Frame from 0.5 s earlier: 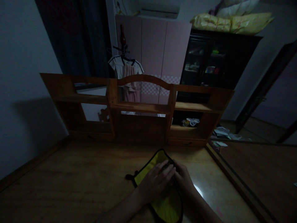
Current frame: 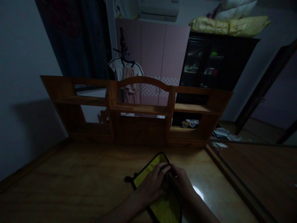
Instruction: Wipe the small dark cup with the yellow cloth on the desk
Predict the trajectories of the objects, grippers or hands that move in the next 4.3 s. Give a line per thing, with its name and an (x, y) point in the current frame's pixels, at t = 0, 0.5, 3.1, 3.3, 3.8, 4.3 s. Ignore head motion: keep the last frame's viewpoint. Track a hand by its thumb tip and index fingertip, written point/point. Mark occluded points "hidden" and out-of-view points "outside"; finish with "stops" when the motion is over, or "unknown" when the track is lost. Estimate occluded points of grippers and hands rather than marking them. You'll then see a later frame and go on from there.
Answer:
yellow cloth with black trim: (160, 190) (161, 189) (163, 194) (163, 194) (161, 196) (163, 197)
left hand: (166, 188)/(171, 167) (164, 186)/(169, 166) (167, 195)/(168, 169) stops
right hand: (169, 173)/(166, 171) (171, 172)/(166, 165) (185, 163)/(180, 161) (176, 161)/(176, 167) (168, 174)/(167, 173) (169, 178)/(164, 165)

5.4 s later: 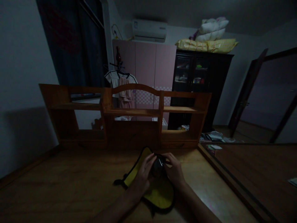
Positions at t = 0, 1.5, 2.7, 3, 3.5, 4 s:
small dark glossy cup: (157, 167) (152, 171) stops
yellow cloth with black trim: (153, 183) (153, 181) (152, 187) (152, 187) (154, 188) (155, 189)
left hand: (152, 173)/(157, 157) (153, 177)/(153, 156) (154, 166)/(154, 159) (154, 166)/(154, 160) (154, 167)/(155, 161) (155, 169)/(157, 163)
right hand: (165, 164)/(161, 157) (160, 170)/(153, 157) (159, 168)/(155, 163) (160, 168)/(155, 164) (162, 176)/(156, 162) (161, 172)/(160, 168)

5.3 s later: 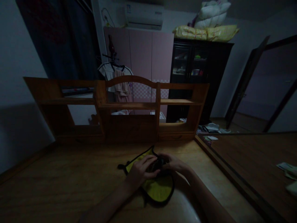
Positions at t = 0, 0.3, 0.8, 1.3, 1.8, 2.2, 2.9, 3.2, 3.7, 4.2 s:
left hand: (157, 170)/(158, 159) (157, 168)/(156, 157) (156, 167)/(159, 160) (158, 169)/(156, 158) (158, 168)/(159, 159) (156, 163)/(152, 155) (157, 177)/(154, 156) (159, 177)/(156, 156) (159, 175)/(156, 155) (159, 174)/(155, 154)
right hand: (161, 170)/(155, 158) (160, 170)/(155, 158) (160, 171)/(153, 158) (160, 167)/(159, 160) (159, 167)/(158, 159) (157, 163)/(155, 157) (158, 161)/(157, 158) stops

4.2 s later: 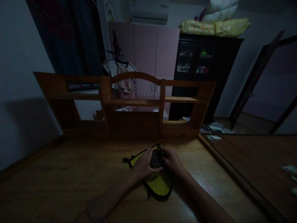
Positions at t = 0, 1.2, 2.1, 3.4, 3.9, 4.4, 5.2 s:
yellow cloth with black trim: (154, 175) (155, 175) (152, 174) (149, 181) stops
left hand: (162, 170)/(159, 151) (161, 172)/(161, 152) (159, 171)/(162, 153) (157, 167)/(161, 152) (157, 169)/(161, 152) (157, 168)/(162, 152) (159, 170)/(161, 151)

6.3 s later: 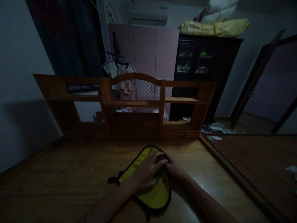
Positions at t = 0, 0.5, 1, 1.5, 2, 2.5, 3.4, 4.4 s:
small dark glossy cup: (160, 165) (160, 164) (161, 165) (162, 170) (160, 167) (159, 164) (153, 156) (157, 161)
yellow cloth with black trim: (148, 179) (149, 179) (150, 180) (150, 185) (152, 183) (150, 182) stops
left hand: (158, 173)/(168, 161) (157, 173)/(169, 162) (158, 175)/(168, 161) (161, 182)/(168, 165) (161, 176)/(167, 161) (160, 173)/(165, 156) (158, 160)/(153, 143) (159, 170)/(162, 152)
right hand: (163, 163)/(158, 155) (162, 162)/(157, 156) (163, 162)/(157, 158) (162, 167)/(156, 160) (160, 163)/(155, 160) (161, 162)/(155, 155) (160, 156)/(158, 152) (159, 160)/(155, 153)

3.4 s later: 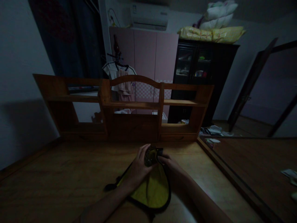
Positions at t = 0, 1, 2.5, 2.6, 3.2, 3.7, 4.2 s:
small dark glossy cup: (150, 157) (155, 163) (153, 165) (154, 165) (154, 165) (155, 165) (155, 162)
left hand: (156, 162)/(151, 145) (156, 172)/(160, 154) (156, 172)/(158, 153) (156, 172)/(158, 153) (157, 173)/(157, 154) (156, 172)/(159, 156) (157, 169)/(157, 152)
right hand: (158, 158)/(155, 154) (157, 162)/(153, 155) (159, 162)/(156, 160) (159, 161)/(156, 160) (156, 161)/(153, 158) (158, 163)/(154, 156) (157, 160)/(155, 156)

